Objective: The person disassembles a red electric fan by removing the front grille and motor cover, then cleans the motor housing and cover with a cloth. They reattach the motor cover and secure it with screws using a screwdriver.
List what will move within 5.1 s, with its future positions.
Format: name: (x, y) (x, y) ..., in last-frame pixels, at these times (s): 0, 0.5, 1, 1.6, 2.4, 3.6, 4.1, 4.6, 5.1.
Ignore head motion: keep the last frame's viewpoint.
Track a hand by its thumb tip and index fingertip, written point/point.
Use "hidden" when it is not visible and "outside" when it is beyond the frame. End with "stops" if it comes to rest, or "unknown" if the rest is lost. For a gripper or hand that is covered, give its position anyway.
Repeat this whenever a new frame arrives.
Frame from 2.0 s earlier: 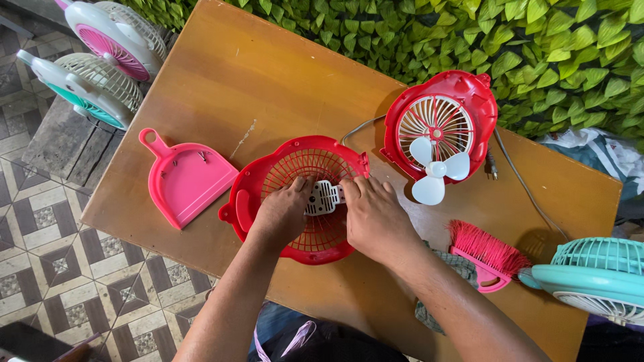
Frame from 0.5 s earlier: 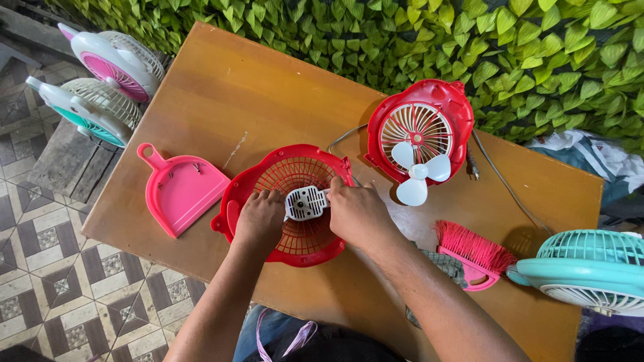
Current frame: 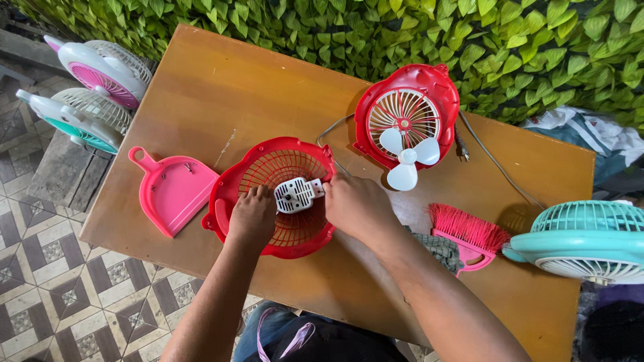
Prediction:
red fan rear housing with grille: (278, 197) (284, 197) (279, 207) (279, 207) (279, 207) (279, 207) (274, 211) stops
yellow and black screwdriver: hidden (383, 264) (363, 268) (362, 271) (366, 270) (268, 256) (248, 223) stops
left hand: (270, 210)/(268, 199) (279, 214)/(268, 186) (174, 194)/(173, 186) (179, 180)/(181, 175) (185, 180)/(177, 177) (256, 247)/(264, 256) (217, 242)/(225, 245) stops
right hand: (327, 186)/(336, 189) (395, 265)/(382, 259) (360, 263)/(354, 265) (357, 267)/(353, 266) (359, 266)/(357, 265) (257, 258)/(259, 248) (256, 231)/(251, 224) (262, 231)/(257, 221) (252, 227)/(257, 222)

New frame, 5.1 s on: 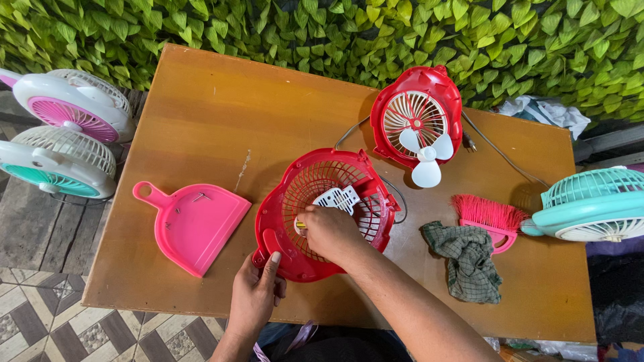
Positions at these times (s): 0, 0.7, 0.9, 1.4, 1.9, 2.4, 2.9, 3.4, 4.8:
yellow and black screwdriver: (301, 224) (300, 227) (300, 227) (300, 229) (299, 229) (298, 231) (299, 235) (302, 233) (329, 220)
right hand: (303, 231)/(305, 226) (310, 231)/(305, 227) (305, 230)/(302, 228) (311, 233)/(305, 222) (312, 232)/(307, 222) (311, 233)/(306, 225) (312, 237)/(303, 227) (315, 241)/(302, 220) (320, 222)/(328, 217)

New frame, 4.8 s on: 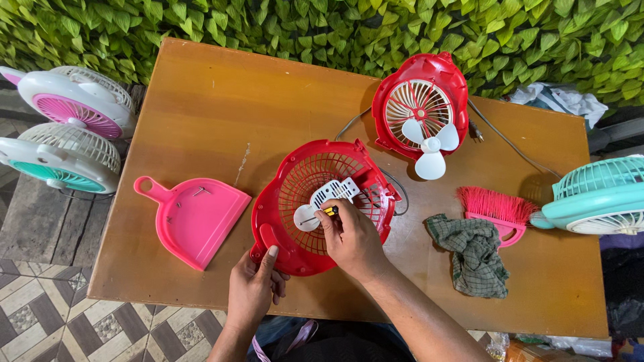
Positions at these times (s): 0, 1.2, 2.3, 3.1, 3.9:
right hand: (318, 215)/(327, 209) (320, 209)/(333, 204) (292, 225)/(306, 216) (304, 229)/(312, 216) (301, 223)/(301, 204)

